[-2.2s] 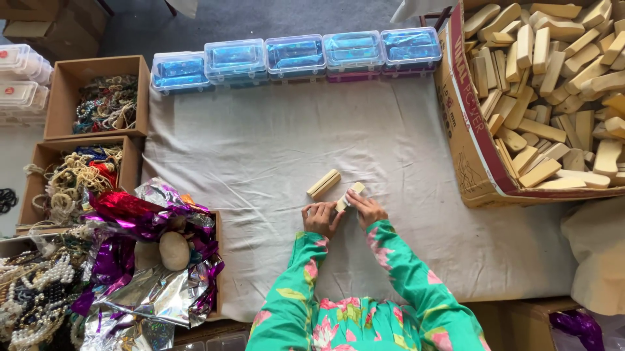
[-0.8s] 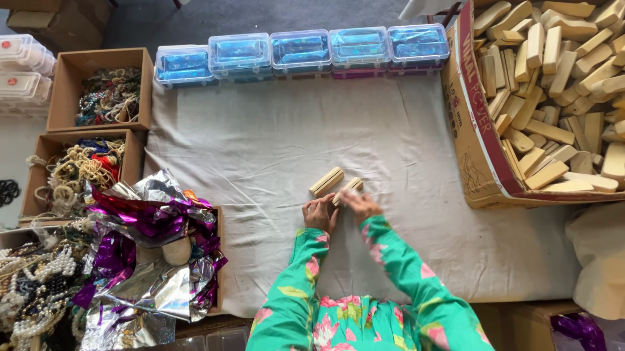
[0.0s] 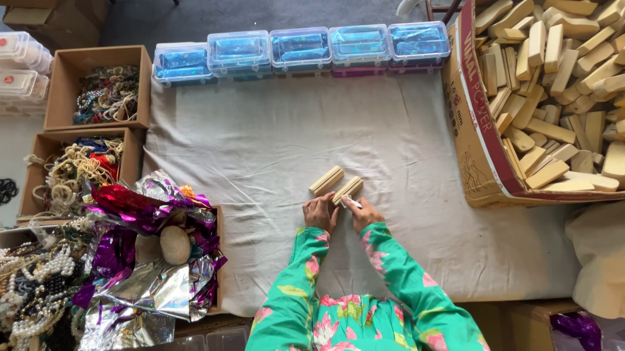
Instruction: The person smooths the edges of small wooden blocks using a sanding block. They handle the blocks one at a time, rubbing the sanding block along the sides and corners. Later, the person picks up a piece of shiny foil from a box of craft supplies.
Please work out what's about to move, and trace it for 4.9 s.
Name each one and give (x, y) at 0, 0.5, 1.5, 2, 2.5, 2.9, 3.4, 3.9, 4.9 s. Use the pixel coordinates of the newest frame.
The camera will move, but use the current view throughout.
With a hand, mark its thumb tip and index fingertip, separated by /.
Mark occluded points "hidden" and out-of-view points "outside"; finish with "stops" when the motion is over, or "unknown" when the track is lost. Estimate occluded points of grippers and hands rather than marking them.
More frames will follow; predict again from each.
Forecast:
pale wooden block: (326, 180) (326, 180) (326, 180) (326, 180) (326, 180) (330, 180) (324, 180) (347, 197) (344, 191)
white sanding sheet: (352, 202) (349, 205) (363, 189) (354, 183) (364, 176) (393, 167) (438, 156) stops
left hand: (338, 209)/(333, 192) (337, 209)/(333, 192) (338, 208)/(332, 192) (339, 208)/(332, 192) (342, 204)/(332, 192) (329, 200)/(326, 186) (320, 195)/(315, 178) (350, 213)/(342, 198) (333, 197)/(335, 184)
right hand: (359, 209)/(344, 195) (354, 214)/(340, 199) (369, 197)/(357, 183) (368, 196)/(352, 178) (373, 184)/(362, 169) (388, 181)/(387, 161) (350, 206)/(355, 193) (357, 196)/(354, 194) (391, 173)/(405, 158)

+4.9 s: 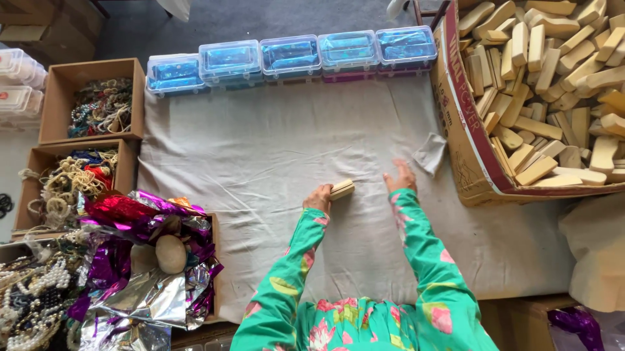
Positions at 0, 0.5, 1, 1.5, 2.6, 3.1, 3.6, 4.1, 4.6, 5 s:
pale wooden block: (341, 192) (337, 195) (341, 195) (344, 192) (345, 198) (350, 180) stops
pale wooden block: (341, 186) (336, 189) (342, 188) (344, 185) (345, 190) (348, 175) stops
blue and silver foil sheet: (158, 299) (158, 299) (158, 299) (158, 299) (158, 299) (158, 299) (158, 299) (158, 299) (188, 283) (177, 282)
bunch of purple, red and silver foil: (132, 225) (132, 225) (132, 225) (132, 225) (132, 225) (132, 225) (132, 225) (152, 202) (203, 152) (203, 152)
left hand: (330, 199)/(332, 186) (329, 204)/(327, 183) (325, 201)/(322, 180) (327, 199)/(327, 184) (326, 200)/(323, 182) (331, 263)/(324, 249) (136, 269)/(123, 264) (144, 270)/(135, 270) (192, 310)/(178, 278) (168, 287)/(166, 275)
right hand: (386, 173)/(399, 157) (347, 198)/(343, 181) (355, 201)/(348, 181) (356, 198)/(351, 180) (359, 201)/(354, 179) (374, 228)/(388, 196) (374, 214)/(376, 196) (382, 216)/(383, 201) (374, 217)/(373, 204) (374, 220)/(372, 205)

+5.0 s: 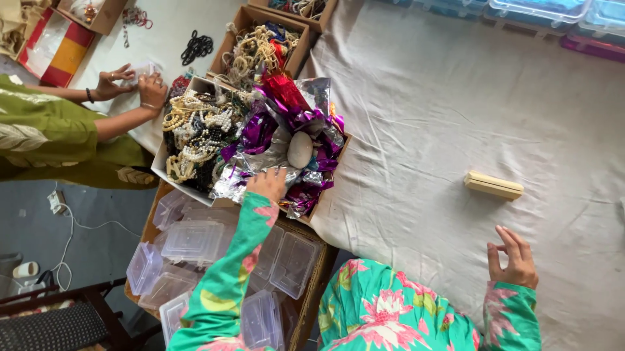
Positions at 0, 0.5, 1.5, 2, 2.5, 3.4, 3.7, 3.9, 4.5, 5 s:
blue and silver foil sheet: (290, 180) (284, 180) (297, 158) (279, 169) (273, 168) (273, 172) (280, 167) (275, 161) (292, 184) (291, 182)
bunch of purple, red and silver foil: (288, 116) (288, 116) (288, 116) (288, 116) (288, 116) (288, 116) (288, 116) (288, 116) (288, 105) (285, 104)
left hand: (278, 182)/(280, 173) (274, 204)/(273, 185) (301, 145)/(306, 138) (274, 175)/(276, 174) (297, 170)/(252, 172) (262, 201)/(234, 200) (253, 200)/(240, 204) (254, 160)/(250, 160) (297, 154)/(295, 128) (299, 146)/(292, 136)
right hand: (490, 245)/(500, 229) (486, 244)/(494, 227) (406, 198)/(404, 190) (316, 162)/(311, 154) (308, 180)/(310, 174) (323, 171)/(322, 170) (319, 173)/(325, 172) (307, 180)/(310, 175) (310, 196)/(309, 190) (308, 192)/(311, 186)

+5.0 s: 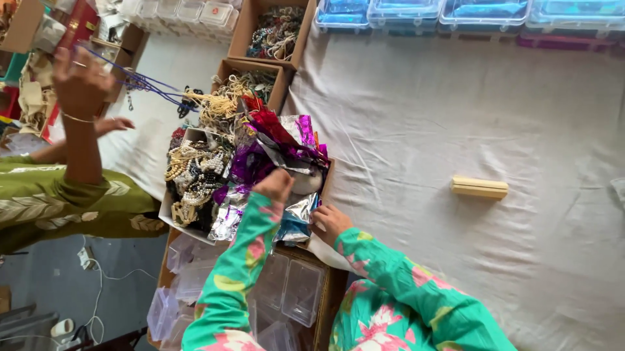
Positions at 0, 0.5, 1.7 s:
blue and silver foil sheet: (297, 218) (301, 225) (316, 165)
smooth oval stone: (307, 181) (312, 184) (276, 188)
bunch of purple, red and silver foil: (273, 151) (277, 155) (242, 175)
left hand: (298, 185)/(289, 176) (313, 195)/(310, 161) (286, 200)/(270, 179)
right hand: (312, 228)/(314, 222) (316, 231)/(319, 225) (358, 189)/(361, 192)

